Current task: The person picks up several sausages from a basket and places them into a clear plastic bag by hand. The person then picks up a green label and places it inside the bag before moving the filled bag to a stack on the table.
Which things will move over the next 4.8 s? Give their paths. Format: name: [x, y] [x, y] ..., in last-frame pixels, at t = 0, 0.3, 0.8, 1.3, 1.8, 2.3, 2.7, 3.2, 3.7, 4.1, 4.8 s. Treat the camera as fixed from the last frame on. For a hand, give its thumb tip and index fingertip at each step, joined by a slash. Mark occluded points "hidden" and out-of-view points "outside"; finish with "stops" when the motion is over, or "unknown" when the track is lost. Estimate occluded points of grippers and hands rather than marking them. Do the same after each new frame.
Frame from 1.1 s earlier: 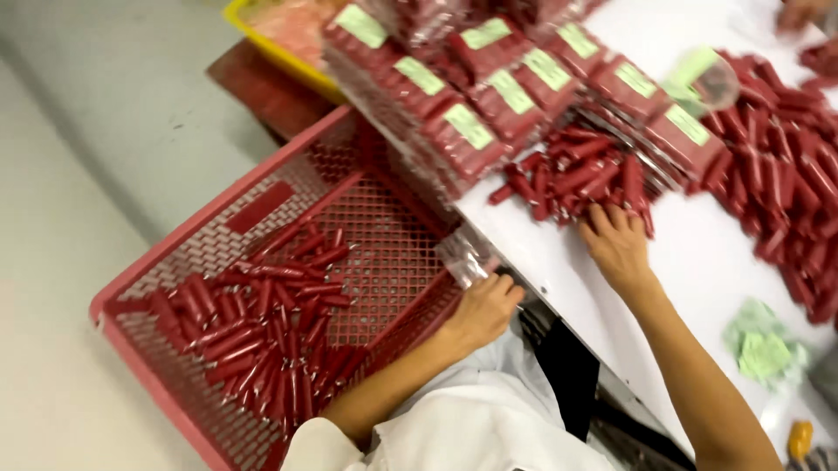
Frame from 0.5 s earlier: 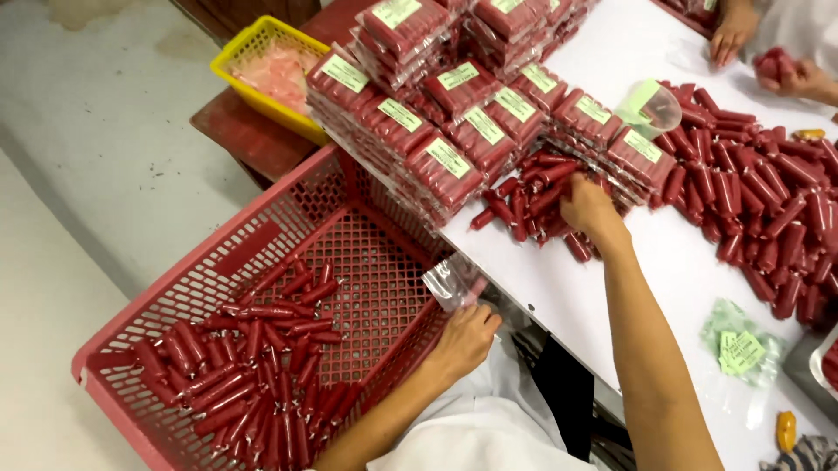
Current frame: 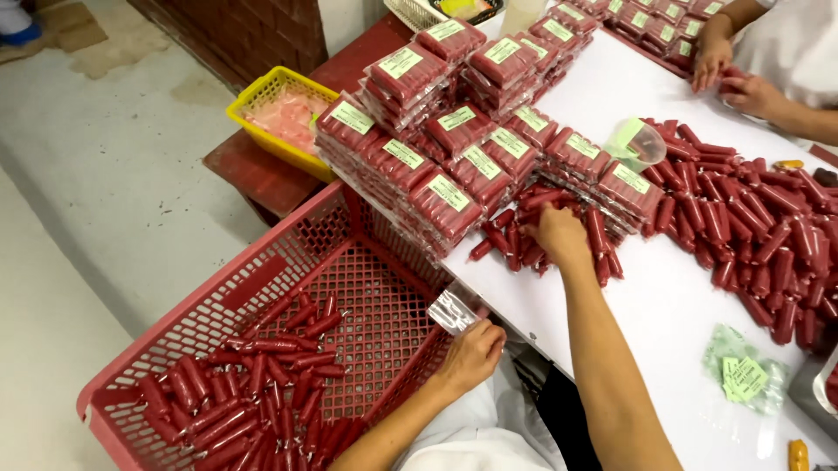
clear plastic bag: [453, 313] [452, 314] [458, 314] [536, 308] [561, 310] [585, 317] [596, 341] [606, 356] stops
bunch of red sausages: hidden [557, 262] [572, 216] [641, 325] [653, 377] [634, 359] [605, 339] [612, 350] [610, 349] [611, 352] [602, 352]
left hand: [499, 340]/[501, 340] [498, 342]/[501, 341] [501, 342]/[504, 340] [578, 331]/[581, 329] [612, 334]/[610, 334] [625, 360]/[626, 357] [641, 388]/[645, 385] [585, 348]/[594, 333] [713, 260]/[716, 204] [735, 201]/[726, 130] [582, 345]/[579, 338]
right hand: [521, 227]/[544, 215] [555, 260]/[569, 250] [551, 225]/[562, 205] [656, 308]/[658, 306] [638, 392]/[657, 379] [621, 361]/[630, 349] [607, 373]/[608, 358] [613, 379]/[624, 355] [608, 371]/[612, 362] [612, 377]/[609, 366] [614, 378]/[605, 372]

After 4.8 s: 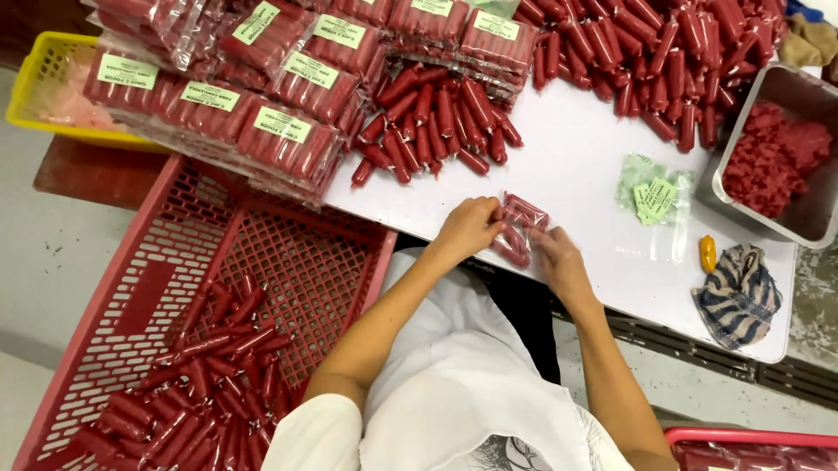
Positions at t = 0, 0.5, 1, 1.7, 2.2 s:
clear plastic bag: [521, 232] [533, 242] [540, 233] [515, 234] [512, 229]
left hand: [502, 227]/[498, 221] [482, 98]/[463, 54] [587, 238]/[586, 220] [495, 230]/[496, 211] [552, 279]/[556, 231]
right hand: [538, 248]/[529, 245] [597, 277]/[587, 270] [636, 289]/[640, 278] [539, 248]/[538, 242] [556, 258]/[575, 230]

